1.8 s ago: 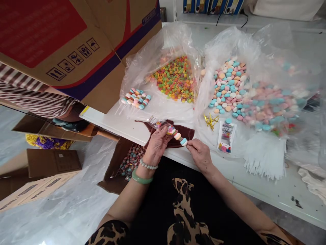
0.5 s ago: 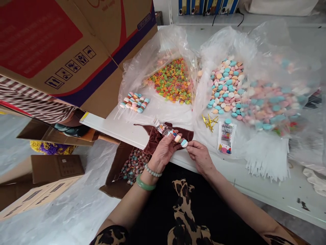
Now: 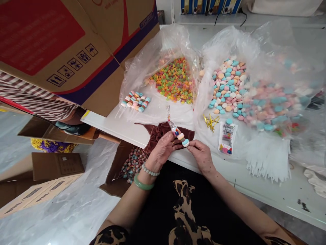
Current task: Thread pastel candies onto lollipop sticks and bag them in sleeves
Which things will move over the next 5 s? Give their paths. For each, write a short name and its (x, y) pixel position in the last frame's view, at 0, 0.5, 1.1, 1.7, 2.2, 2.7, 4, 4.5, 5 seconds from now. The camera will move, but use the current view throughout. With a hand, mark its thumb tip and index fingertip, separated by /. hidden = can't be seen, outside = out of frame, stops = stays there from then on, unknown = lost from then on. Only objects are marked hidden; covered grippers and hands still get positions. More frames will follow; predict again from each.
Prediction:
pastel candy skewer: (180, 137) (176, 140) (177, 138) (177, 139) (176, 139) (176, 140) (170, 139) (170, 140) (167, 143)
clear printed candy sleeve: (173, 127) (163, 130) (166, 130) (160, 130) (162, 131) (167, 131) (158, 130) (162, 132) (156, 129)
left hand: (173, 133)/(177, 132) (159, 128)/(159, 130) (162, 127)/(164, 128) (160, 129)/(162, 131) (164, 130)/(166, 132) (161, 127)/(165, 128) (165, 130)/(170, 134) (161, 130)/(166, 126) (156, 125)/(164, 124)

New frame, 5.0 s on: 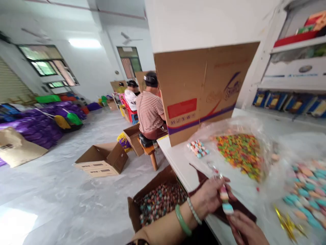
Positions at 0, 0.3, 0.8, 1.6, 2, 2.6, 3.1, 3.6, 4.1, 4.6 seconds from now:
pastel candy skewer: (225, 197) (222, 190) (224, 190) (225, 192) (225, 193) (228, 192) (226, 191) (223, 193) (220, 195) (226, 191)
clear printed candy sleeve: (218, 178) (214, 171) (214, 174) (216, 176) (220, 181) (225, 185) (223, 182) (219, 183) (217, 184) (225, 183)
left hand: (221, 174)/(226, 178) (216, 169)/(225, 176) (217, 173)/(217, 177) (225, 182)/(222, 184) (220, 176)/(221, 180) (229, 186)/(232, 193) (228, 184)/(229, 186) (223, 178)/(221, 179) (221, 176)/(219, 179) (230, 182)/(229, 187)
right hand: (226, 210)/(228, 218) (227, 204)/(230, 210) (230, 208)/(232, 213) (236, 211)/(231, 216) (232, 209)/(230, 213) (233, 206)/(234, 212) (230, 205)/(230, 208) (226, 207)/(227, 213) (224, 208)/(225, 218) (228, 204)/(229, 213)

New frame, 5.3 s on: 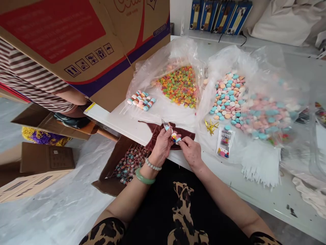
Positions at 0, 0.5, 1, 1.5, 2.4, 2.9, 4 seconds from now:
pastel candy skewer: (173, 133) (171, 133) (168, 130) (171, 129) (171, 130) (169, 131) (182, 129)
clear printed candy sleeve: (170, 131) (168, 129) (165, 124) (168, 126) (169, 126) (166, 126) (180, 125)
left hand: (173, 128)/(172, 129) (171, 126)/(172, 126) (167, 125)/(173, 127) (172, 136)/(170, 132) (168, 135)/(168, 134) (169, 129)/(171, 130) (179, 133)/(178, 130)
right hand: (179, 140)/(180, 145) (178, 143)/(177, 143) (174, 144)/(175, 148) (178, 143)/(177, 146) (179, 144)/(178, 147) (176, 144)/(176, 147) (185, 134)/(184, 142)

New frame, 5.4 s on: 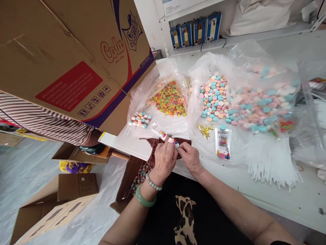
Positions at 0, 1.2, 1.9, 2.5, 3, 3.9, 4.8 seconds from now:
clear printed candy sleeve: (166, 137) (170, 141) (166, 141) (172, 138) (172, 137) (166, 139) (164, 139)
left hand: (172, 147)/(175, 150) (169, 136)/(170, 138) (165, 135)/(167, 137) (176, 137)/(176, 138) (178, 146)/(177, 147) (172, 147)/(174, 148) (165, 139)/(171, 140)

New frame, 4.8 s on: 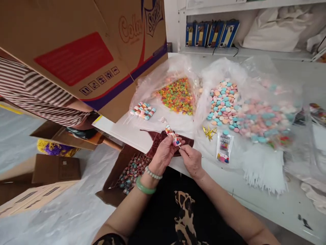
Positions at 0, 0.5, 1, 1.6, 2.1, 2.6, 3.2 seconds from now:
left hand: (173, 134)/(177, 136) (172, 135)/(173, 135) (177, 138)/(176, 136) (179, 146)/(177, 145) (176, 148)/(177, 143) (175, 147)/(175, 149) (171, 146)/(173, 148)
right hand: (180, 149)/(178, 151) (180, 147)/(179, 150) (179, 146)/(183, 152) (184, 145)/(181, 145) (178, 150)/(176, 148) (178, 149)/(179, 152) (179, 150)/(178, 151)

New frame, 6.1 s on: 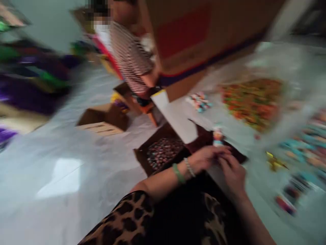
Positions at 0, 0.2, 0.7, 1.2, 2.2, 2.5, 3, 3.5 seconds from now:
pastel candy skewer: (218, 139) (228, 139) (247, 149) (244, 154) (244, 155) (245, 156) (243, 151) (254, 155)
clear printed candy sleeve: (218, 137) (228, 137) (248, 146) (244, 151) (243, 153) (244, 154) (242, 148) (257, 152)
left hand: (231, 153)/(232, 151) (237, 147)/(241, 149) (250, 161)/(249, 166) (249, 156)/(258, 168) (252, 161)/(256, 168) (252, 162)/(254, 167) (259, 165)/(256, 162) (265, 169)/(264, 173)
right hand: (217, 156)/(214, 154) (237, 159)/(233, 158) (242, 167)/(240, 169) (247, 173)/(244, 174) (246, 174)/(242, 165) (247, 172)/(244, 164) (257, 165)/(253, 164) (253, 167)/(249, 171)

